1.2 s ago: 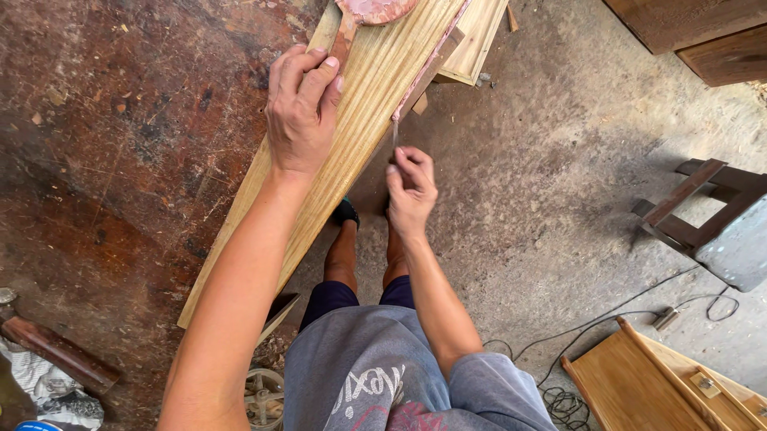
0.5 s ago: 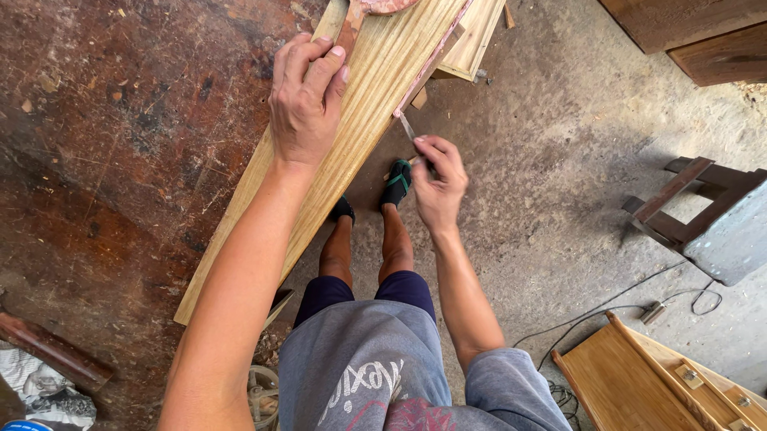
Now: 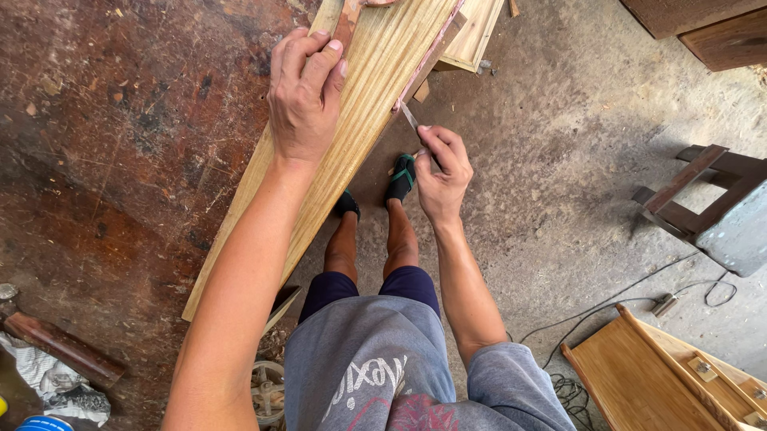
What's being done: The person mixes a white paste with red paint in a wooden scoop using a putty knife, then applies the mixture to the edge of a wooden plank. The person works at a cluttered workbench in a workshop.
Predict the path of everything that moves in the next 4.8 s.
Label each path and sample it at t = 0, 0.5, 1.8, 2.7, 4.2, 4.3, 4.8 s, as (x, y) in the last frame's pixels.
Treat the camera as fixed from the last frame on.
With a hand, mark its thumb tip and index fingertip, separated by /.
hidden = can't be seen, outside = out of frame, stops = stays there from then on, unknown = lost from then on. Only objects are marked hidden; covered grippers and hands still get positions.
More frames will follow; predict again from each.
small putty knife with dark handle: (419, 132) (406, 150) (410, 158) (414, 187) (353, 55) (352, 64) (339, 73)
round wooden scoop with pink paste: (363, 5) (364, 3) (363, 4) outside (332, 17) stops
left hand: (343, 64)/(339, 48) (344, 63)/(342, 47) (350, 56)/(348, 37) (257, 41)/(247, 30) (313, 92)/(288, 88) (313, 92)/(289, 87) (313, 95)/(288, 79)
right hand: (425, 156)/(423, 135) (406, 167)/(408, 149) (410, 169)/(410, 152) (419, 199)/(422, 179) (376, 76)/(355, 53) (378, 80)/(355, 64) (357, 99)/(341, 71)

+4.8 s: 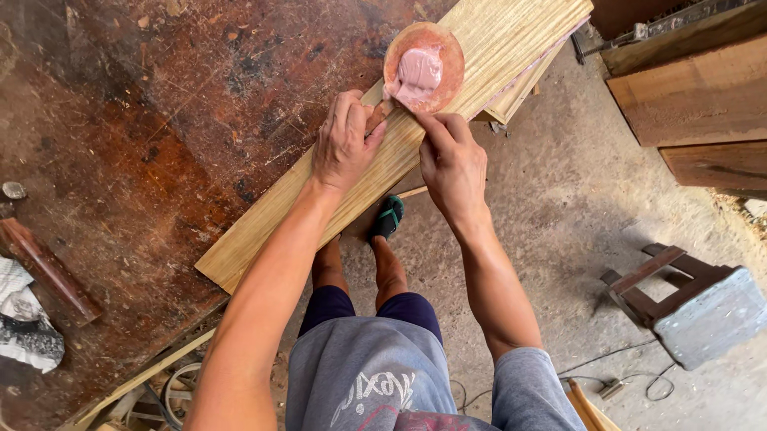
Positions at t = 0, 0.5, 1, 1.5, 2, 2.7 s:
small putty knife with dark handle: (419, 117) (453, 172) (456, 178) (465, 173) (440, 192) (434, 191)
right hand: (427, 141)/(423, 116) (451, 189)/(457, 176) (452, 196)/(459, 182) (468, 193)/(470, 175) (438, 204)/(443, 190) (433, 207)/(436, 192)

